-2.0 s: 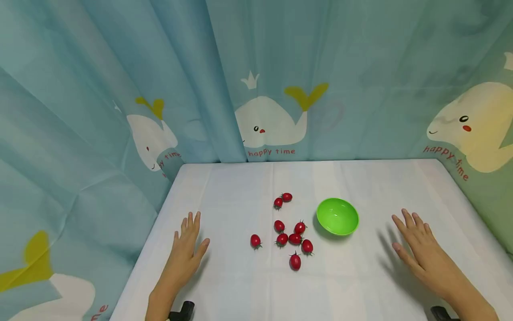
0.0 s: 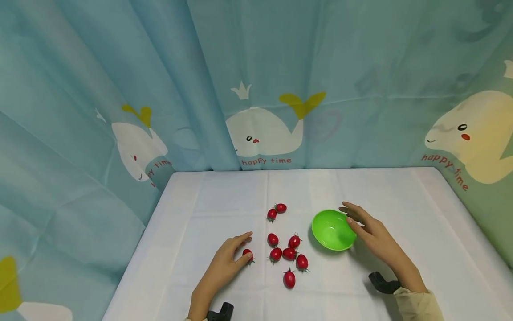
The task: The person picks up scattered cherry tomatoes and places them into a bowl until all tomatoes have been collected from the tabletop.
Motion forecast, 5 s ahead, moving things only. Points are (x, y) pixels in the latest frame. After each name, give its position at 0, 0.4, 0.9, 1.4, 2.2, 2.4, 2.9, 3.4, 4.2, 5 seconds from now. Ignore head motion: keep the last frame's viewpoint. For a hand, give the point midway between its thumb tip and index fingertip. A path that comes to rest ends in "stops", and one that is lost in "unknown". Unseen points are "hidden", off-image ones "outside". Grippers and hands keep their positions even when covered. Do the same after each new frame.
red cherry tomato: (248, 255) (248, 255) (245, 259) (243, 260) (257, 237) (270, 230) (296, 222) (322, 225) (331, 231) (329, 234)
left hand: (252, 245) (257, 249) (255, 256) (250, 261) (263, 239) (275, 233) (301, 226) (325, 228) (333, 234) (331, 235)

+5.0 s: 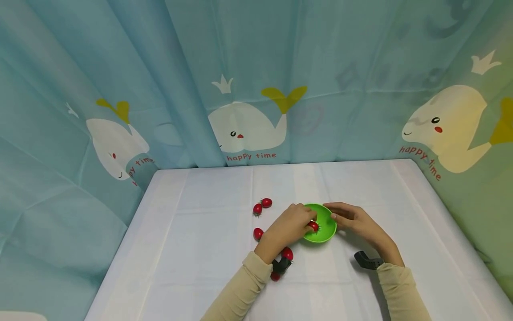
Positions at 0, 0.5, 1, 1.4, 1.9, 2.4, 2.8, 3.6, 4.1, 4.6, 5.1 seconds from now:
red cherry tomato: (279, 235) (279, 235) (279, 235) (279, 235) (279, 234) (280, 233) (288, 224) (304, 223) (306, 223) (304, 225) (304, 232)
left hand: (315, 228) (302, 223) (283, 230) (280, 234) (280, 235) (282, 235) (289, 227) (305, 224) (307, 223) (305, 225) (302, 219)

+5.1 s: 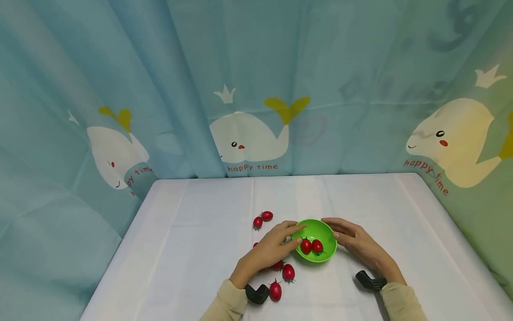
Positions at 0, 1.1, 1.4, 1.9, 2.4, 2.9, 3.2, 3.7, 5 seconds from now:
red cherry tomato: (257, 222) (257, 222) (258, 223) (262, 224) (262, 223) (260, 212) (273, 214) (295, 230) (304, 246)
left hand: (304, 232) (256, 215) (258, 218) (262, 223) (263, 223) (261, 213) (274, 216) (297, 232) (305, 240)

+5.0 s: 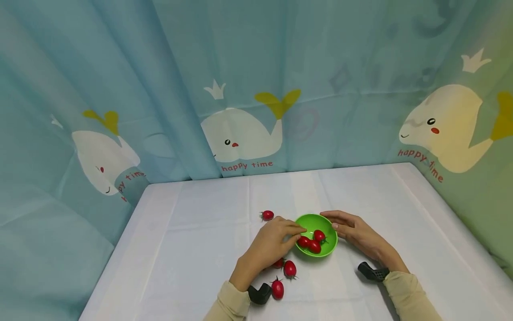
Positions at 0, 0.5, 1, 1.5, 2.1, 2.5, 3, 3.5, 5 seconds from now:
red cherry tomato: (257, 248) (257, 248) (257, 248) (258, 253) (259, 256) (260, 248) (280, 232) (306, 227) (308, 229)
left hand: (304, 235) (277, 237) (258, 254) (255, 254) (260, 255) (260, 250) (280, 234) (305, 229) (307, 231)

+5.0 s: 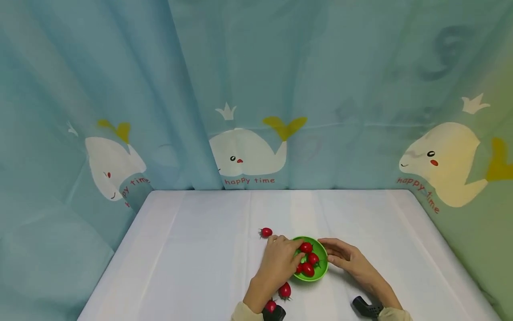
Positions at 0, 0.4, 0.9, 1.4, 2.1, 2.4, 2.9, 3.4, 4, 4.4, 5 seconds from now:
red cherry tomato: (263, 287) (263, 287) (263, 287) (263, 287) (261, 289) (257, 283) (269, 277) (282, 266) (297, 257) (299, 257) (296, 261)
left hand: (305, 250) (305, 250) (285, 257) (259, 277) (264, 290) (262, 285) (271, 278) (282, 266) (297, 259) (298, 258) (291, 261)

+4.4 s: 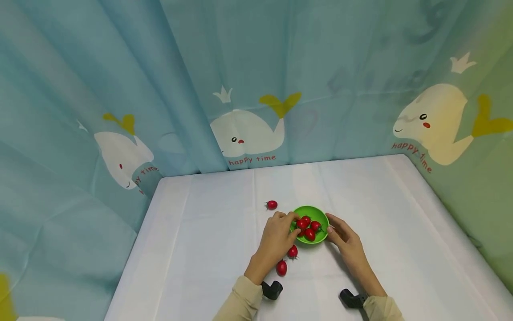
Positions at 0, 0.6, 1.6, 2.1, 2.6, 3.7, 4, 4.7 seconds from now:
red cherry tomato: (272, 205) (272, 205) (272, 205) (272, 207) (276, 212) (295, 219) (299, 223) (302, 226)
left hand: (301, 226) (294, 229) (265, 208) (273, 207) (277, 212) (298, 220) (301, 224) (300, 226)

